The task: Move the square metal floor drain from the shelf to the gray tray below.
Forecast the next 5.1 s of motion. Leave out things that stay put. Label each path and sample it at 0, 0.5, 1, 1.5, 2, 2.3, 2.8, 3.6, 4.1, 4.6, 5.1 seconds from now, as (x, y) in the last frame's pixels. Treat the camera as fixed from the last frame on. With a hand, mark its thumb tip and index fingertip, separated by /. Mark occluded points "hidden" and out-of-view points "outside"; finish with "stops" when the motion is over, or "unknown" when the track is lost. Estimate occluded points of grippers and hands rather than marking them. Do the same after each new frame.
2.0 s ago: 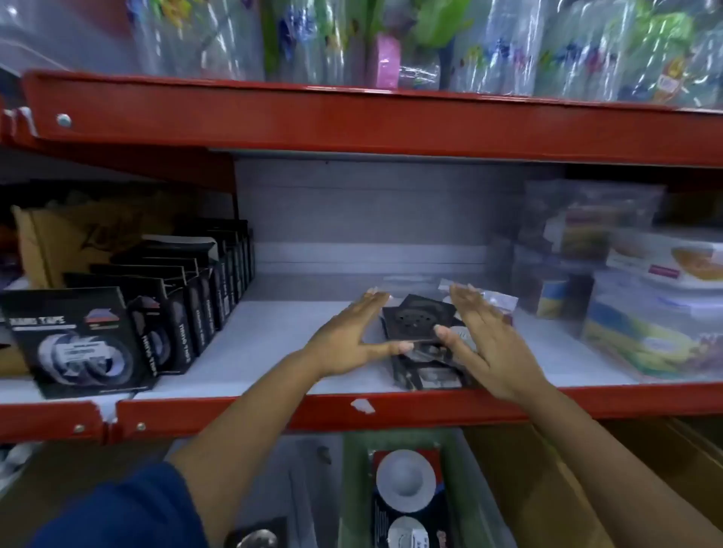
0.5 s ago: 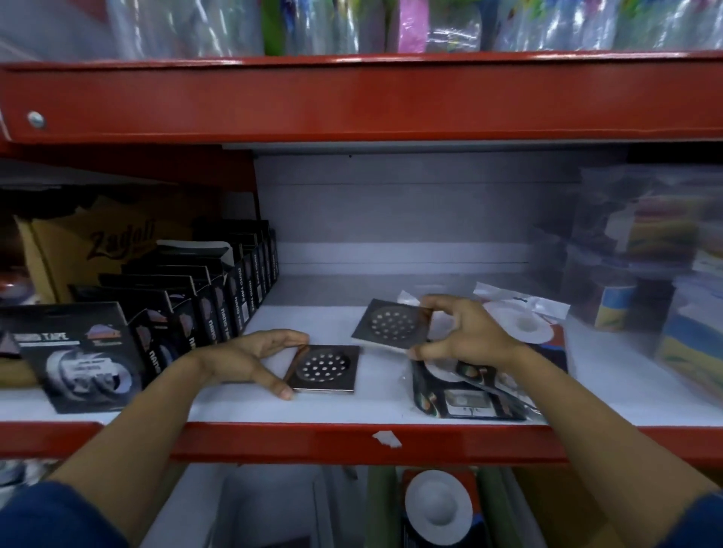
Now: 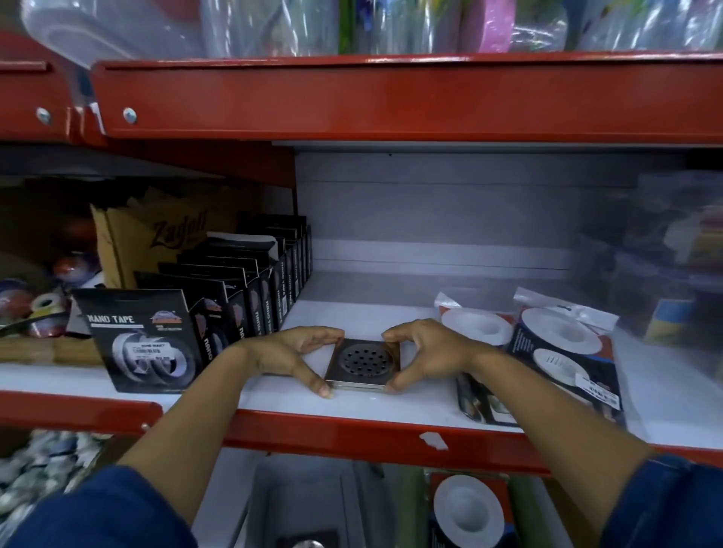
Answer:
square metal floor drain: (365, 360) (355, 362) (355, 362) (355, 362) (355, 362) (355, 362) (355, 362) (355, 362) (353, 355) (317, 508) outside
metal floor drain with round grate: (363, 375) hidden hidden hidden hidden hidden hidden hidden hidden (347, 378) (347, 378)
white round drain package: (565, 362) (565, 362) (572, 361) (532, 339) (508, 351) (510, 360) (492, 368) stops
left hand: (326, 402)/(344, 338) (392, 338)/(378, 297) (527, 344)/(538, 337) (497, 329)/(503, 318) (463, 349)/(468, 337) (468, 357)/(467, 346) (444, 393)/(422, 337) (277, 404)/(263, 354) stops
right hand: (385, 387)/(384, 357) (459, 332)/(471, 304) (574, 346)/(582, 343) (544, 333)/(558, 325) (526, 347)/(550, 344) (530, 359)/(530, 355) (468, 400)/(494, 353) (350, 387)/(363, 328) (347, 392)/(354, 343) outside/(327, 437) outside/(313, 529)

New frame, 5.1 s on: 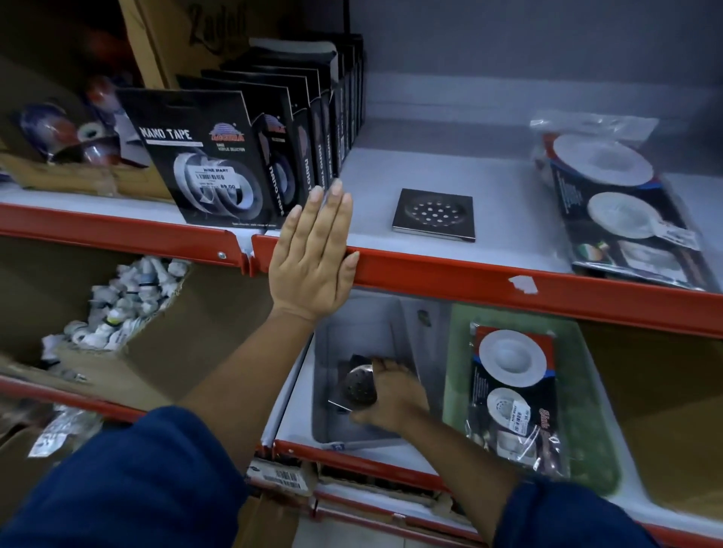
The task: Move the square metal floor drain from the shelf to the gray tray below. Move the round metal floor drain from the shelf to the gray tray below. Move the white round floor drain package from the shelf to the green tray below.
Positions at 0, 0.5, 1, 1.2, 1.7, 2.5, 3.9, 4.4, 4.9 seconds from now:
metal floor drain with round grate: (435, 214) (435, 214) (435, 214) (435, 214) (432, 215) (385, 376) (376, 393) stops
white round drain package: (619, 203) (619, 203) (619, 203) (619, 203) (619, 203) (619, 203) (619, 203) (626, 203) (665, 182)
left hand: (350, 244)/(338, 189) (351, 242)/(339, 188) (350, 243)/(337, 188) (351, 245)/(342, 189) (351, 246)/(343, 190) (350, 243)/(339, 190) (374, 248)/(349, 195) (566, 175)/(541, 151) (575, 170)/(592, 159)
right hand: (348, 417)/(372, 356) (347, 396)/(374, 351) (402, 300)/(434, 233) (405, 211)/(423, 166) (409, 234)/(433, 215) (358, 429)/(397, 333) (405, 377)/(455, 311) (657, 169)/(709, 156) (716, 182)/(719, 175)

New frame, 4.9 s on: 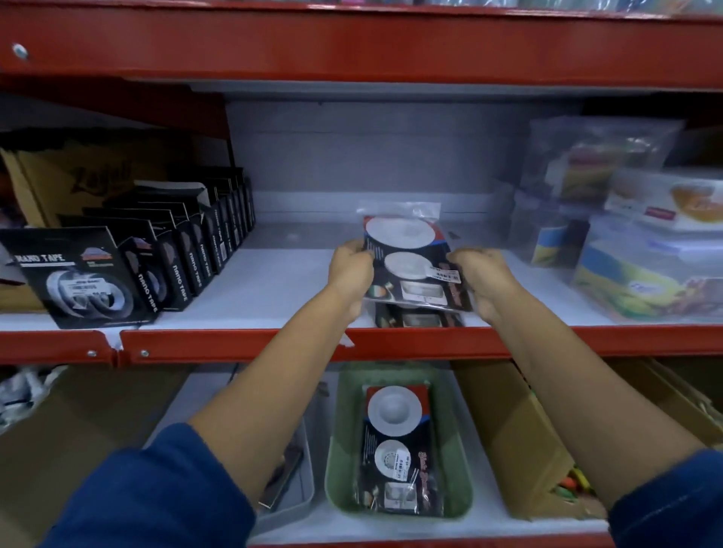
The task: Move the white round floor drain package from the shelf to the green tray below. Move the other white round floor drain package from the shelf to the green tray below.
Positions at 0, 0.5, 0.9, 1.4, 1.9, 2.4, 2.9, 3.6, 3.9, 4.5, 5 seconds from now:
white round drain package: (411, 262) (400, 392) (393, 480) (394, 440) (397, 448) (397, 448) (397, 448) hidden hidden hidden hidden
white round drain package: (417, 316) (417, 316) (417, 316) (417, 316) (417, 316) (417, 316) (410, 275) (406, 444) (406, 488) (398, 440) (397, 441)
left hand: (364, 258)/(377, 250) (352, 418)/(336, 378) (359, 506)/(347, 465) (377, 450)/(359, 429) (397, 463)/(388, 416) (396, 278)/(386, 246) (367, 279)/(380, 272) (358, 501)/(358, 437) (366, 525)/(365, 474) (371, 455)/(372, 435) (339, 465)/(328, 426)
right hand: (447, 258)/(446, 255) (438, 422)/(461, 377) (421, 509)/(436, 467) (404, 452)/(425, 431) (416, 470)/(437, 422) (428, 287)/(455, 263) (443, 266)/(438, 265) (461, 466)/(457, 448) (450, 504)/(450, 491) (431, 452)/(432, 439) (365, 480)/(380, 430)

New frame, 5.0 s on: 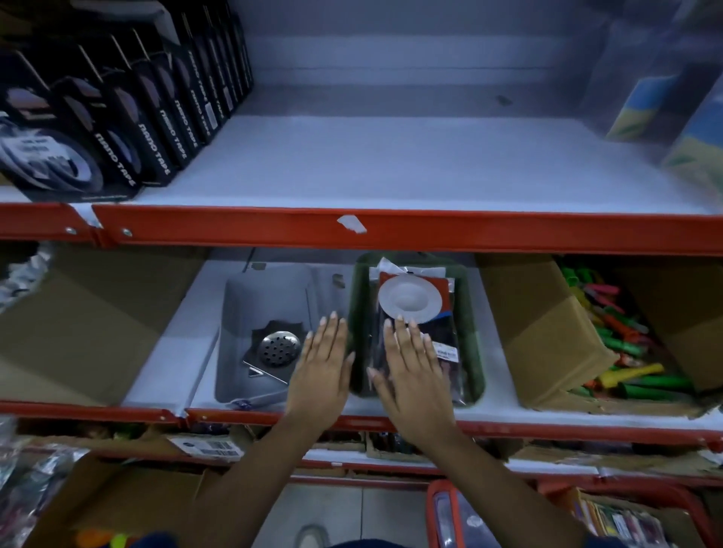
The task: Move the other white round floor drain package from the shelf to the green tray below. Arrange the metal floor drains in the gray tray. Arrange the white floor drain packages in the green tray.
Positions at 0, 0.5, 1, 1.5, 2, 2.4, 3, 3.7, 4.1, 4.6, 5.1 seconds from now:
metal floor drain with round grate: (279, 349) (268, 344) (265, 340) (264, 341) (266, 346) (268, 343) (274, 347) stops
left hand: (349, 351)/(339, 315) (255, 356)/(257, 341) (264, 363)/(267, 353) (259, 361)/(266, 355) (255, 370)/(255, 356) (254, 367)/(261, 351) (353, 345)/(350, 310) (392, 326)/(355, 317) (386, 342)/(371, 331) (333, 373)/(337, 336) (293, 435)/(310, 393)
right hand: (375, 367)/(392, 322) (284, 342)/(305, 335) (283, 337)/(299, 322) (284, 341)/(288, 315) (284, 348)/(294, 322) (282, 347)/(293, 322) (377, 331)/(391, 302) (444, 320)/(454, 336) (468, 308)/(450, 331) (381, 374)/(382, 358) (343, 437)/(351, 408)

